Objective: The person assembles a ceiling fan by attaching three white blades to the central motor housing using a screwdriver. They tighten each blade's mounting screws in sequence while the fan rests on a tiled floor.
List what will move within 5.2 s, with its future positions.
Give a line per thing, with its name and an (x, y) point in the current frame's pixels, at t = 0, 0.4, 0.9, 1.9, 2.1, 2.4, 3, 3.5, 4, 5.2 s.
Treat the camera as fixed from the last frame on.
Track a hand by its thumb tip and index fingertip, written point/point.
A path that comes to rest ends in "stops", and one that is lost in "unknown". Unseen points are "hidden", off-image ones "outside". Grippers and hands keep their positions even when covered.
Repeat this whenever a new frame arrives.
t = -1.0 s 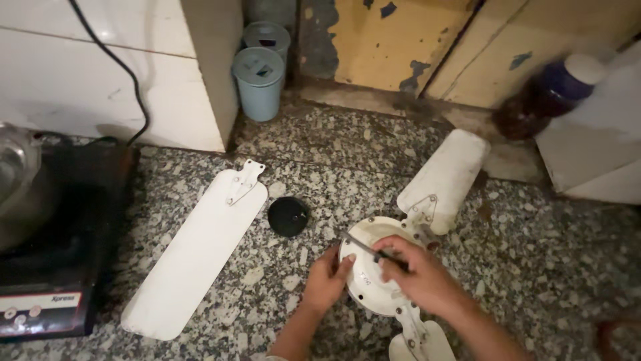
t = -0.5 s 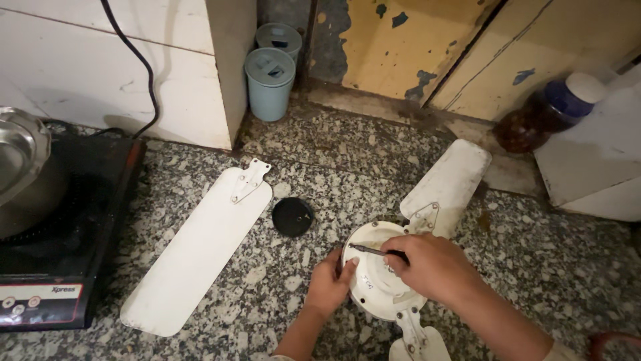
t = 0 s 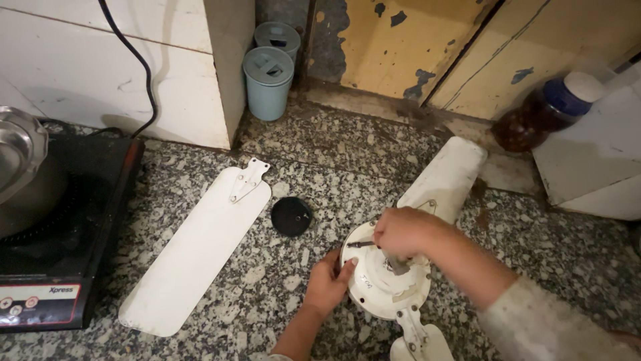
right hand: (379, 242)/(384, 251) (383, 253)/(386, 247) (375, 250)/(386, 255) (379, 250)/(392, 242) (366, 243)/(387, 239) (381, 249)/(385, 230) (379, 242)/(383, 225) (373, 245)/(383, 224) (368, 235)/(383, 230) (376, 239)/(389, 233)

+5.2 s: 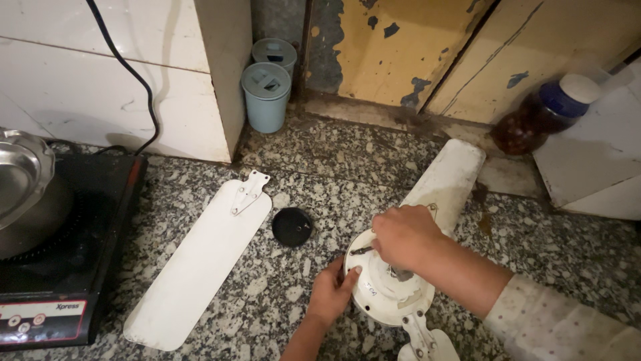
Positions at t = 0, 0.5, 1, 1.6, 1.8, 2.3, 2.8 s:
dark-handled screwdriver: (377, 246) (379, 245) (378, 252) (382, 257) stops
white ceiling fan motor with two blades: (390, 278) (388, 277) (390, 283) (393, 294) stops
left hand: (359, 269)/(352, 258) (358, 269)/(358, 262) (358, 276)/(357, 267) (361, 285)/(360, 277) stops
right hand: (376, 247)/(389, 241) (378, 256)/(384, 237) (375, 257)/(390, 249) (385, 261)/(400, 253) (377, 262)/(393, 252) (383, 264)/(398, 257) (385, 271)/(392, 252)

